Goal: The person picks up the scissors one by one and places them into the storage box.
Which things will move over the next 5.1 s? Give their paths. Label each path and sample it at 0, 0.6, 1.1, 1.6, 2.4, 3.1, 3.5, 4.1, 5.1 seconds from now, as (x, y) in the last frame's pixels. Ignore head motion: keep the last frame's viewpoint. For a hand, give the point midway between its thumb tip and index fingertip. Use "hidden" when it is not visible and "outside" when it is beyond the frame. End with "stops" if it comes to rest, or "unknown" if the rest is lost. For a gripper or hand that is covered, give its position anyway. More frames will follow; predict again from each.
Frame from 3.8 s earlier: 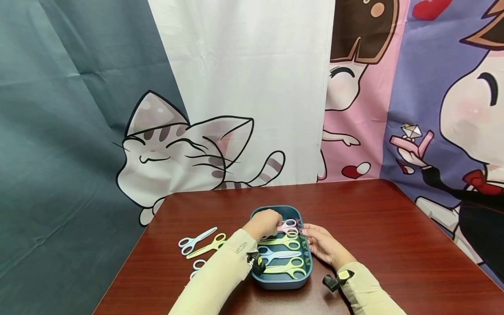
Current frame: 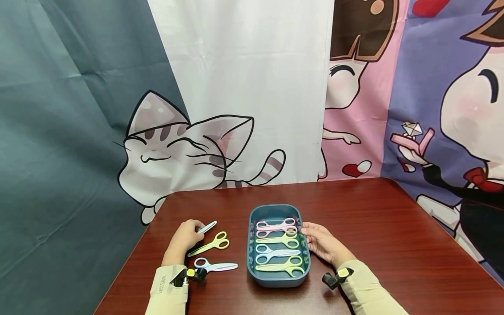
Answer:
light blue scissors: (199, 232) (224, 220) (248, 221) (269, 225) (279, 232) (280, 235) (280, 236) (276, 238) (276, 238)
left hand: (201, 234) (226, 222) (250, 223) (270, 227) (280, 235) (279, 237) (278, 238) (277, 223) (210, 239)

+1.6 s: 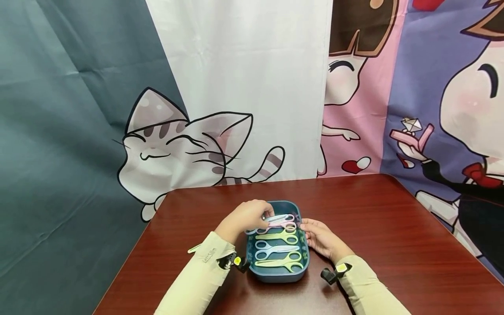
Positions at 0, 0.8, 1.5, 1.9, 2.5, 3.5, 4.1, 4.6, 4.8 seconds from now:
light blue scissors: (268, 221) (277, 228) (278, 231) (278, 232) (274, 234) stops
light green scissors: (199, 246) (199, 246) (199, 246) (199, 246) (199, 246) (199, 246) (206, 243) (213, 233) (219, 228)
left hand: (269, 224) (279, 231) (278, 233) (277, 234) (277, 219) (210, 236) (206, 245) (213, 235) (219, 230)

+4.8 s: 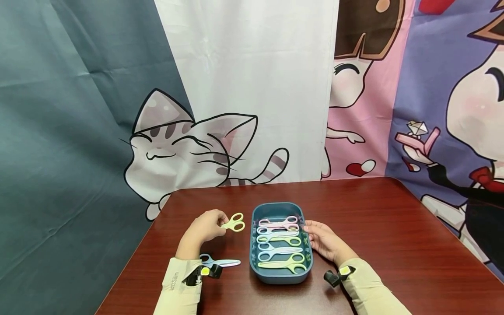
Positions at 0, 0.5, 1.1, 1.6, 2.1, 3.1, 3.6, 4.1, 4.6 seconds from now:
light green scissors: (224, 226) (252, 224) (281, 230) (284, 242) (284, 247) stops
left hand: (223, 230) (251, 227) (276, 233) (278, 242) (280, 248) (265, 223) (225, 254) (220, 269) (220, 263)

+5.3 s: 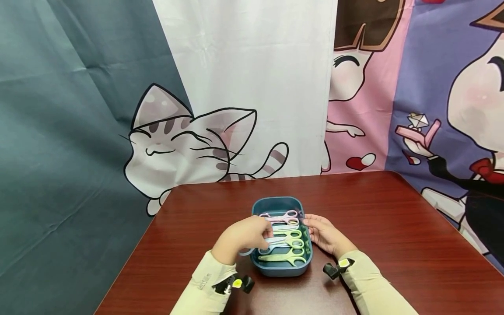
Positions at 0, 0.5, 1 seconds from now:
light blue scissors: (264, 242) (286, 248) (286, 253)
left hand: (266, 244) (285, 251) (282, 257)

